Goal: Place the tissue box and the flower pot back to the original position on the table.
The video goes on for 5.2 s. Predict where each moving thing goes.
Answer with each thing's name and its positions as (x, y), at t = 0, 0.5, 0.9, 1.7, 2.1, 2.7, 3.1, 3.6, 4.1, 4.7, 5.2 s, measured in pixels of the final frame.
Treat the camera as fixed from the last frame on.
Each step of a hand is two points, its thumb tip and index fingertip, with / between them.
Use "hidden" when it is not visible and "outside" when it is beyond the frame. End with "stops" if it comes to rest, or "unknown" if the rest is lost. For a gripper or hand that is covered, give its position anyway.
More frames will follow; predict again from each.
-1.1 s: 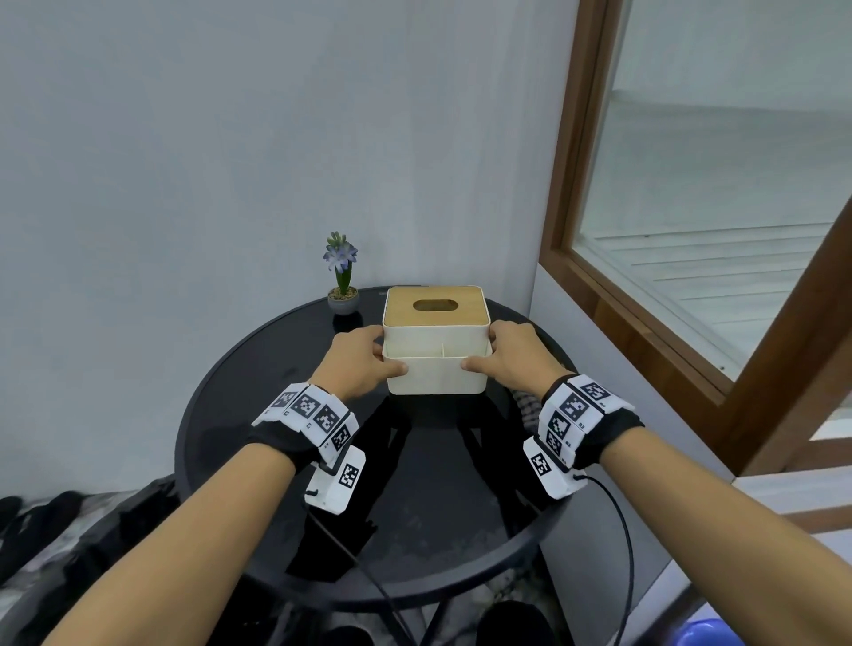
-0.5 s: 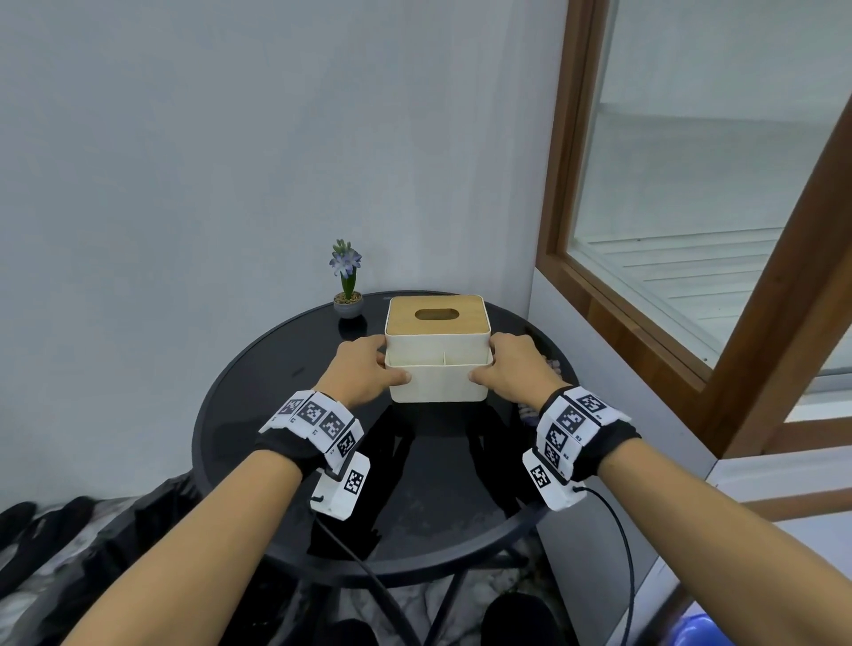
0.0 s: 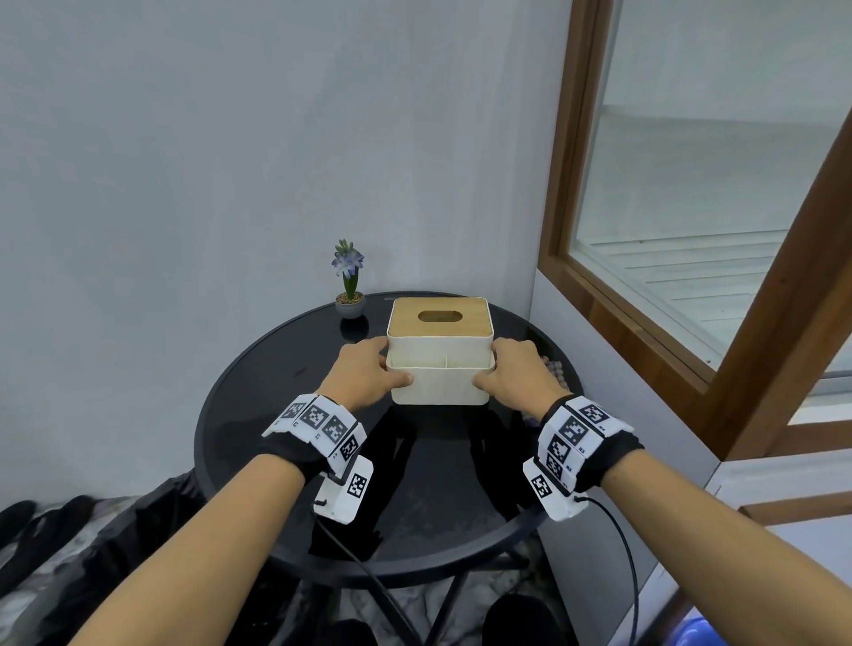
left hand: (411, 376)/(403, 350) (411, 381)/(404, 352) (413, 380)/(396, 345) (420, 374)/(400, 341) (418, 372)/(399, 340) (417, 374)/(398, 339) (401, 358)/(371, 330) (360, 338)/(335, 320) (355, 324)/(327, 306) (362, 310)/(343, 303) (360, 309)/(344, 301)
right hand: (477, 376)/(485, 355) (481, 379)/(485, 359) (477, 383)/(496, 358) (476, 371)/(487, 339) (474, 363)/(483, 334) (475, 364)/(481, 334) (452, 332)/(471, 292) (384, 321)/(402, 286) (370, 325)/(387, 290) stops

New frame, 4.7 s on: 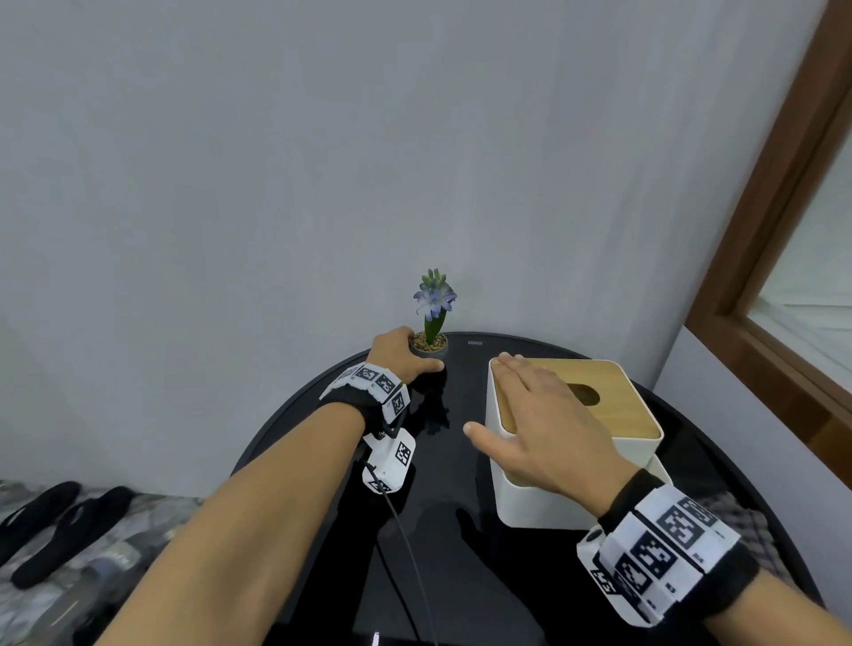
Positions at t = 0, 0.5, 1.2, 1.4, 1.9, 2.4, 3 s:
small gray pot with blue flower: (429, 349) (429, 349) (415, 407) (423, 429) (427, 445) stops
left hand: (444, 364)/(418, 348) (441, 362)/(421, 346) (426, 427)/(408, 392) (434, 450)/(413, 409) (439, 471)/(418, 423) (442, 476)/(420, 425) (443, 477)/(421, 426)
right hand: (466, 418)/(491, 352) (467, 419)/(491, 354) (476, 426)/(499, 373) (490, 435)/(516, 392) (505, 454)/(532, 401) stops

